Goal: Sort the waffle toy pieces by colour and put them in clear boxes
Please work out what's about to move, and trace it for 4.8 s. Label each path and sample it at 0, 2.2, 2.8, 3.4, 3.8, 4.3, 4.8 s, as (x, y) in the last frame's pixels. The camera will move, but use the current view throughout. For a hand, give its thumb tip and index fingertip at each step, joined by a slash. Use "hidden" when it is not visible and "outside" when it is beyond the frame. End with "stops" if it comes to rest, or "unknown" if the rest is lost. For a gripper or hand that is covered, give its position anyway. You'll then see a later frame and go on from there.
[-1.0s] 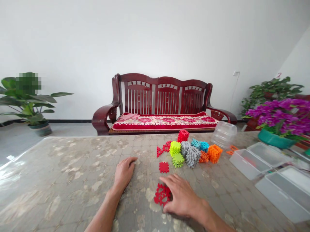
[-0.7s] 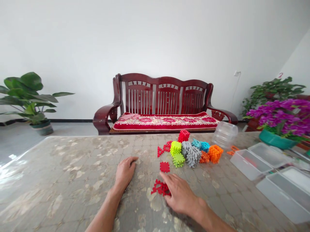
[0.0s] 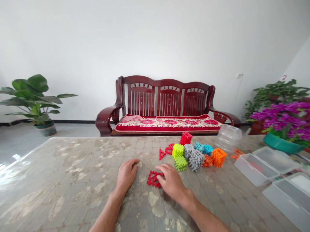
red solid square waffle piece: (167, 170) (167, 170) (167, 170) (164, 166) (168, 141) (169, 143) (170, 146)
right hand: (160, 175)/(154, 168) (171, 146)/(167, 144) (166, 162)/(162, 158) (167, 168)/(162, 162) (171, 145)/(168, 140) (163, 149)/(163, 148) (160, 155)/(156, 154)

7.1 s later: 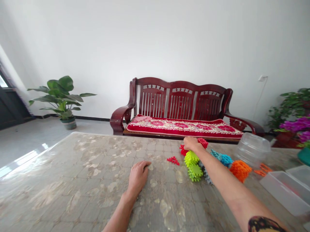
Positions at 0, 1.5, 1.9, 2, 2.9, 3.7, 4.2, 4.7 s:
red triangular waffle piece: (173, 160) (173, 160) (173, 160) (173, 160) (173, 160) (170, 160) (180, 144) hidden

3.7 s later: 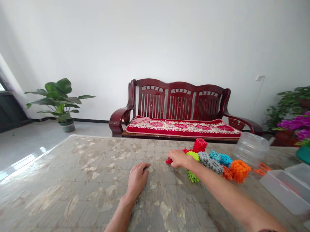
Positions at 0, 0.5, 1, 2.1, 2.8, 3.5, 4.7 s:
red triangular waffle piece: (169, 161) (179, 145) hidden hidden hidden hidden hidden
left hand: (145, 171)/(150, 167) (145, 171)/(150, 167) (145, 171)/(150, 167) (147, 169)/(149, 164) (155, 180)/(154, 168) (160, 191)/(160, 178) (159, 191)/(160, 178)
right hand: (174, 165)/(169, 162) (183, 147)/(178, 145) (188, 148)/(183, 147) (205, 194)/(198, 194) (205, 193)/(198, 192) (206, 191)/(199, 188) (207, 195)/(199, 194)

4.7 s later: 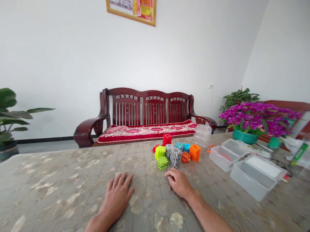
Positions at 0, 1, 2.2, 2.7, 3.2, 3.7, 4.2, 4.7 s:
left hand: (129, 188)/(132, 176) (127, 177)/(132, 171) (129, 181)/(136, 177) (129, 179)/(135, 176) (133, 180)/(132, 188) (130, 182)/(135, 177) (130, 183)/(135, 175) (130, 183)/(134, 174)
right hand: (170, 178)/(165, 178) (170, 177)/(164, 178) (170, 178)/(164, 178) (170, 178)/(164, 178) (170, 178)/(164, 178) (169, 178)/(164, 178) (170, 179)/(165, 180) (192, 141)/(189, 140)

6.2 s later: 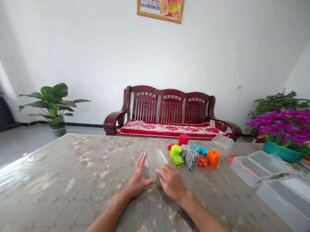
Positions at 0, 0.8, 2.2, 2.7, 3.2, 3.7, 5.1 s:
clear plastic box: (156, 166) (161, 163) (149, 164) (154, 181) (154, 168) (156, 179) (158, 178)
clear plastic lid: (162, 161) (161, 158) (175, 166) (184, 185) (196, 191) stops
left hand: (153, 178)/(145, 153) (149, 178)/(152, 159) (140, 163)/(138, 157) (149, 166)/(152, 156) (143, 168)/(143, 158) (145, 162)/(147, 153) (149, 165)/(151, 158)
right hand: (160, 176)/(155, 173) (152, 173)/(153, 174) (192, 154)/(190, 160) (196, 169)/(193, 172) (178, 176)/(176, 168) (173, 188)/(169, 187) (173, 187)/(167, 187)

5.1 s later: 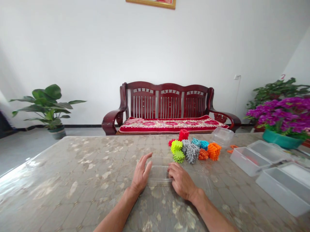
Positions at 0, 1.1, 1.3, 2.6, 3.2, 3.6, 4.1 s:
left hand: (151, 163)/(152, 155) (147, 171)/(151, 157) (146, 171)/(150, 157) (145, 168)/(149, 154) (143, 162)/(145, 155) (145, 160)/(145, 155) (147, 162)/(147, 156)
right hand: (176, 182)/(170, 183) (188, 177)/(178, 162) (191, 174)/(182, 162) (176, 158)/(178, 154) (176, 158)/(179, 153) (178, 160)/(179, 152) (179, 158)/(181, 147)

